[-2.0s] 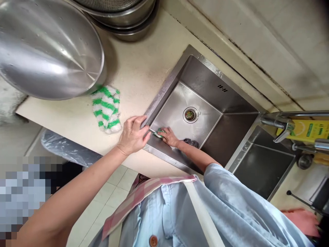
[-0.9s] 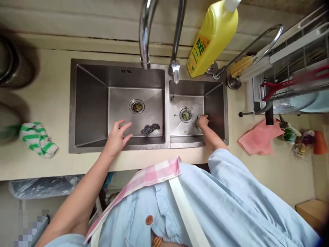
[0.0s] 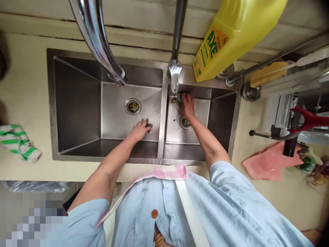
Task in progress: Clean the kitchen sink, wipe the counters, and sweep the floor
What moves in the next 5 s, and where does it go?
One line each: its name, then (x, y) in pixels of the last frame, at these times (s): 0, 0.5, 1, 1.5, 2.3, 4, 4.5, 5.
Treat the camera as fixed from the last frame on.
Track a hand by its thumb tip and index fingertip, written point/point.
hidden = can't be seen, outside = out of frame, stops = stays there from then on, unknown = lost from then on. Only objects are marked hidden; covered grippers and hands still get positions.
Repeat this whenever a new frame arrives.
green and white striped cloth: (180, 98) (179, 115) (184, 121) (189, 119) (186, 109) (169, 137) (175, 128) (166, 132)
steel wool scrubber: (148, 127) (122, 129) (112, 129) stops
left hand: (147, 133)/(150, 130) (129, 130)/(127, 126) (132, 146)/(131, 140) (133, 150)/(132, 146) (137, 148)/(137, 145) (152, 139)/(150, 132) (145, 140)/(142, 137) (152, 139)/(154, 132)
right hand: (184, 106)/(180, 98) (177, 119)/(173, 115) (186, 128)/(182, 122) (188, 124)/(185, 119) (191, 113)/(185, 108) (189, 122)/(187, 119) (179, 129)/(179, 121) unknown

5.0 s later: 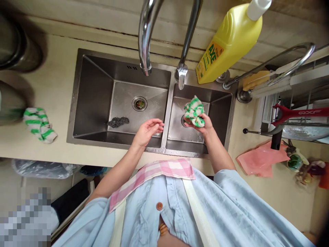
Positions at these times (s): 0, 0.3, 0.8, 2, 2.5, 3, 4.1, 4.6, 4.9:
green and white striped cloth: (170, 125) (161, 125) (133, 135) hidden (128, 106) (110, 110) (66, 122) (149, 1) (162, 19)
left hand: (160, 125)/(160, 121) (155, 113)/(161, 107) (124, 131)/(139, 112) (128, 83)/(134, 96) (129, 102)/(129, 100) (100, 102)/(102, 103) (13, 131)/outside outside (130, 105)/(126, 102)

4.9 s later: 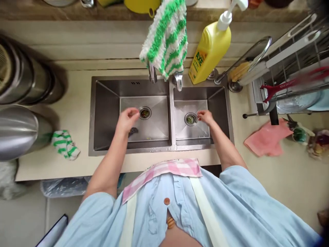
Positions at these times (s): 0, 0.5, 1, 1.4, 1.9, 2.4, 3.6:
metal drain strainer basket: (191, 119) (191, 119) (191, 119) (191, 119) (193, 113) (126, 136) (51, 192)
left hand: (140, 112)/(136, 110) (141, 134)/(138, 135) (142, 132)/(139, 133) (143, 133)/(140, 134) (161, 124)/(162, 124) (97, 140)/(119, 130) (51, 188)/(49, 187)
right hand: (198, 113)/(197, 113) (192, 123)/(189, 121) (193, 121)/(192, 119) (190, 123)/(188, 121) (195, 114)/(193, 115) (149, 124)/(145, 119) (112, 153)/(117, 144)

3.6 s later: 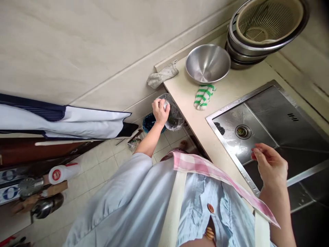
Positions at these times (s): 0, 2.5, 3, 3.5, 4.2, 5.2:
metal drain strainer basket: (165, 106) (293, 203) (288, 185) (288, 185) (288, 185) hidden
metal drain strainer basket: (243, 132) (243, 132) (243, 132) (243, 132) (243, 132) (253, 128)
left hand: (170, 105)/(167, 102) (260, 136)/(246, 137) (258, 130)/(245, 131) (244, 125)/(236, 128) (250, 127)/(238, 129) (248, 122)/(243, 128)
right hand: (251, 149)/(253, 145) (293, 202)/(294, 203) (306, 183)/(301, 179) (238, 131)/(240, 136) unknown

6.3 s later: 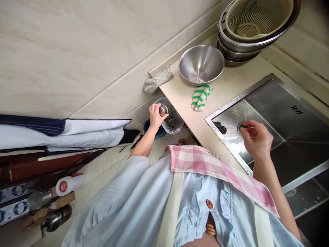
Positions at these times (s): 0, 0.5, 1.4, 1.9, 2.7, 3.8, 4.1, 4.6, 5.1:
metal drain strainer basket: (163, 110) (161, 115) (165, 116) (167, 113) (168, 113) (169, 115) (169, 114) (169, 115) (173, 113)
left hand: (170, 116)/(164, 107) (155, 107)/(162, 111) (160, 116)/(158, 115) (163, 114)/(164, 111) (161, 110)/(161, 109) (161, 114)/(164, 113) (169, 119)/(170, 116) (167, 114)/(166, 115) (163, 111)/(164, 110)
right hand: (240, 128)/(241, 124) (192, 118)/(191, 115) (167, 116)/(166, 116) (170, 113)/(167, 108) (171, 114)/(169, 107) (171, 115)/(169, 113) (172, 117)/(170, 113) (171, 118)/(169, 112) (174, 116)/(173, 111)

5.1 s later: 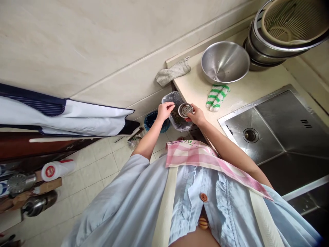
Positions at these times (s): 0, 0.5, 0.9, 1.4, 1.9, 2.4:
metal drain strainer basket: (186, 110) (190, 108) (194, 109) (189, 113) stops
left hand: (175, 107)/(176, 105) (175, 108)/(173, 108) (176, 111)/(179, 108) (190, 113)/(193, 108) (186, 112)/(190, 108) (186, 113)/(188, 113)
right hand: (186, 114)/(185, 108) (189, 112)/(190, 105) (193, 112)/(194, 105) (187, 118)/(187, 112) stops

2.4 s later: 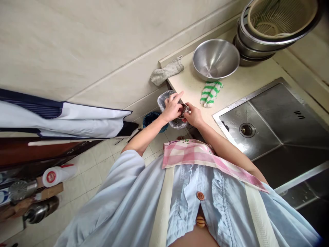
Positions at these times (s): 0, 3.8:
metal drain strainer basket: (184, 110) (274, 134)
left hand: (181, 110)/(182, 110) (321, 143)/(308, 140)
right hand: (184, 113)/(182, 108) (314, 148)/(298, 146)

